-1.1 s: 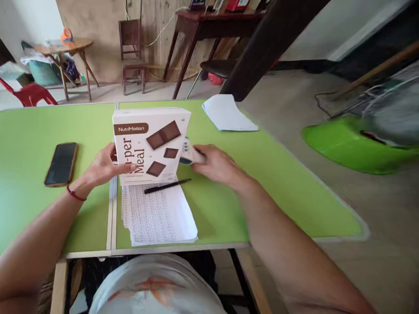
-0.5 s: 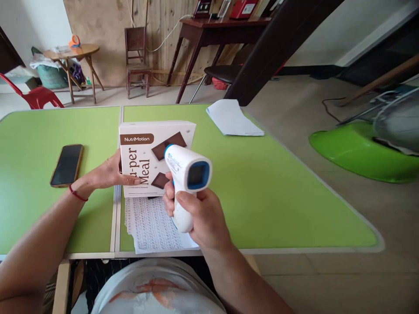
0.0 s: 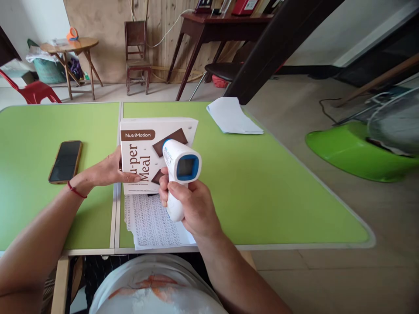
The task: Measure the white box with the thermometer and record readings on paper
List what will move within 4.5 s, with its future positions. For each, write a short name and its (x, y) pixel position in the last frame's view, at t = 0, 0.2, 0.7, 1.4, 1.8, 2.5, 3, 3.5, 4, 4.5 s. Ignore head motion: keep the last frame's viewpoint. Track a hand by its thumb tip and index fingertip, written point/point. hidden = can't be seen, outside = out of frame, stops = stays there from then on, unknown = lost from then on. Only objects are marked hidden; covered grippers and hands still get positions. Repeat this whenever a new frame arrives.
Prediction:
white NutriMotion meal box: (155, 155) (155, 155) (154, 155) (154, 154) (153, 154) (126, 128) (134, 132) (125, 120) (135, 129) (140, 129)
white and blue infrared thermometer: (179, 173) (178, 173) (178, 172) (179, 173) (181, 173) (187, 160) (186, 163) (186, 161) (184, 162) (191, 163)
left hand: (144, 181)/(145, 168) (144, 182)/(145, 168) (144, 182)/(145, 168) (145, 182)/(145, 168) (140, 182)/(140, 164) (122, 155)/(120, 138) (128, 156)/(119, 134) (123, 150)/(112, 127) (128, 153)/(119, 136) (159, 187)/(155, 186)
right hand: (166, 183)/(163, 177) (165, 182)/(162, 178) (163, 182)/(162, 183) (164, 183)/(161, 181) (167, 185)/(163, 182) (190, 169)/(186, 153) (192, 170)/(183, 157) (191, 168)/(185, 156) (191, 168)/(184, 158) (185, 184)/(184, 186)

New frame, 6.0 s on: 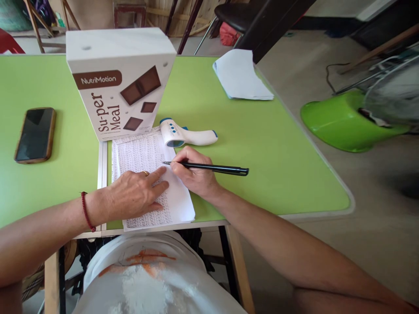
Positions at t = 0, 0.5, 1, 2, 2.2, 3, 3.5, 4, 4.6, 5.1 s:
black pen: (206, 167) (207, 166) (207, 166) (212, 163) (211, 164) (210, 164) (209, 164) (209, 164) (187, 174) (170, 168)
left hand: (157, 205)/(161, 186) (157, 204)/(160, 185) (157, 204)/(160, 184) (156, 203)/(161, 184) (157, 203)/(161, 184) (156, 203)/(161, 184) (156, 203)/(160, 184) (156, 203)/(162, 185) (159, 193)/(152, 183) unknown
right hand: (174, 163)/(178, 168) (175, 161)/(180, 168) (176, 162)/(180, 169) (179, 160)/(182, 166) (178, 160)/(182, 167) (178, 161)/(183, 167) (178, 160)/(183, 167) (178, 161)/(183, 167) (186, 155)/(181, 156) (191, 158)/(177, 159)

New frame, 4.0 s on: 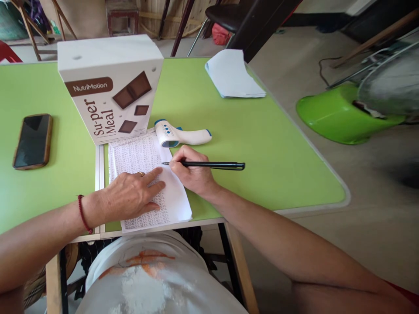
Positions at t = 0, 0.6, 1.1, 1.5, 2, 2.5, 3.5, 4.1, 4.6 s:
white NutriMotion meal box: (111, 90) (111, 90) (113, 92) (114, 93) (103, 72) (134, 105) (138, 125) stops
white and blue infrared thermometer: (181, 135) (181, 135) (181, 135) (181, 135) (181, 135) (179, 129) (165, 147) (165, 152) (164, 152)
black pen: (204, 164) (183, 174) (167, 169) (164, 154) (164, 154) (164, 154) hidden hidden hidden
paper sheets with handwritten readings: (147, 179) (147, 179) (147, 179) (147, 179) (142, 168) (134, 194) stops
left hand: (155, 204)/(159, 186) (156, 194)/(149, 185) unknown
right hand: (173, 162)/(179, 168) (181, 156)/(176, 156) (186, 158)/(173, 160) (167, 234)/(157, 199) (160, 205)/(153, 188) (171, 136)/(172, 128) (151, 168)/(150, 152) (149, 170)/(147, 161) (147, 169)/(146, 161)

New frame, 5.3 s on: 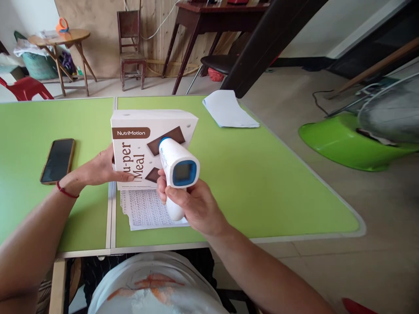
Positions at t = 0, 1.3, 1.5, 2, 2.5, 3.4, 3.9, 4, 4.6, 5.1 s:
white NutriMotion meal box: (151, 149) (131, 127) stops
white and blue infrared thermometer: (177, 173) (184, 154) stops
black pen: hidden (173, 176) (172, 176) (206, 175) (201, 175) (200, 175) (201, 175) (200, 174) (201, 175) (204, 174)
left hand: (136, 180)/(139, 155) (119, 147)/(87, 116) (143, 174)/(143, 171) (161, 204)/(161, 190) stops
right hand: (163, 188)/(160, 179) (190, 169)/(182, 168) (191, 173)/(185, 175) (176, 172)/(178, 172) (173, 173)/(175, 178) (174, 174)/(174, 178) (174, 174)/(176, 178) stops

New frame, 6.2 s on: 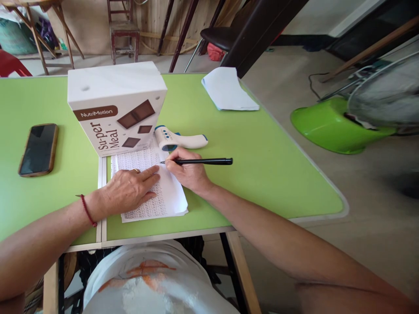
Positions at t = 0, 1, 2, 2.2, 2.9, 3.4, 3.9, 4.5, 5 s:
white NutriMotion meal box: (117, 109) (117, 111) (141, 140) (136, 142) (139, 143) (139, 143) (138, 143) (138, 141) (126, 112)
white and blue infrared thermometer: (178, 140) (178, 140) (253, 118) (209, 166) (163, 163) (163, 164) (160, 162) (167, 160) (181, 139)
black pen: (197, 161) (163, 174) (161, 171) stops
left hand: (152, 193)/(154, 179) (105, 129)/(82, 92) (127, 162)/(125, 142) (125, 169)/(130, 142) (125, 173)/(130, 152) (125, 173)/(132, 149) (125, 173)/(134, 143) (123, 168)/(128, 140) (114, 147)/(104, 122)
right hand: (168, 162)/(171, 166) (182, 166)/(173, 168) (222, 143)/(213, 135) (195, 188)/(178, 170) (149, 178)/(149, 179) (148, 175)/(147, 178) (146, 174)/(144, 169) (157, 180)/(157, 172) (179, 150)/(183, 137)

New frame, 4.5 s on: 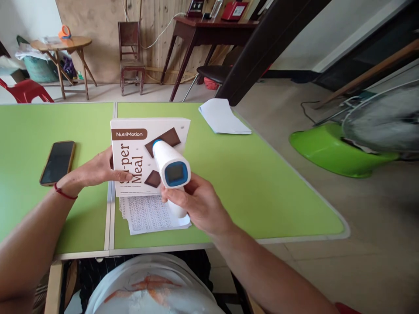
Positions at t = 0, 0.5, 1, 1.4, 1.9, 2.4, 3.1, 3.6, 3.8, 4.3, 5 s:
white NutriMotion meal box: (147, 157) (138, 133) stops
white and blue infrared thermometer: (173, 173) (185, 157) (182, 160) stops
black pen: (166, 185) (166, 185) (166, 185) (169, 182) (202, 179) (197, 183) stops
left hand: (135, 180)/(139, 156) (126, 161)/(118, 140) (127, 156)/(109, 123) (155, 199)/(156, 198) (161, 213)/(162, 196) stops
right hand: (164, 190)/(164, 184) (182, 167)/(186, 155) (186, 166)/(181, 160) (187, 177)/(184, 183) (174, 179)/(177, 180) (173, 179)/(177, 185) stops

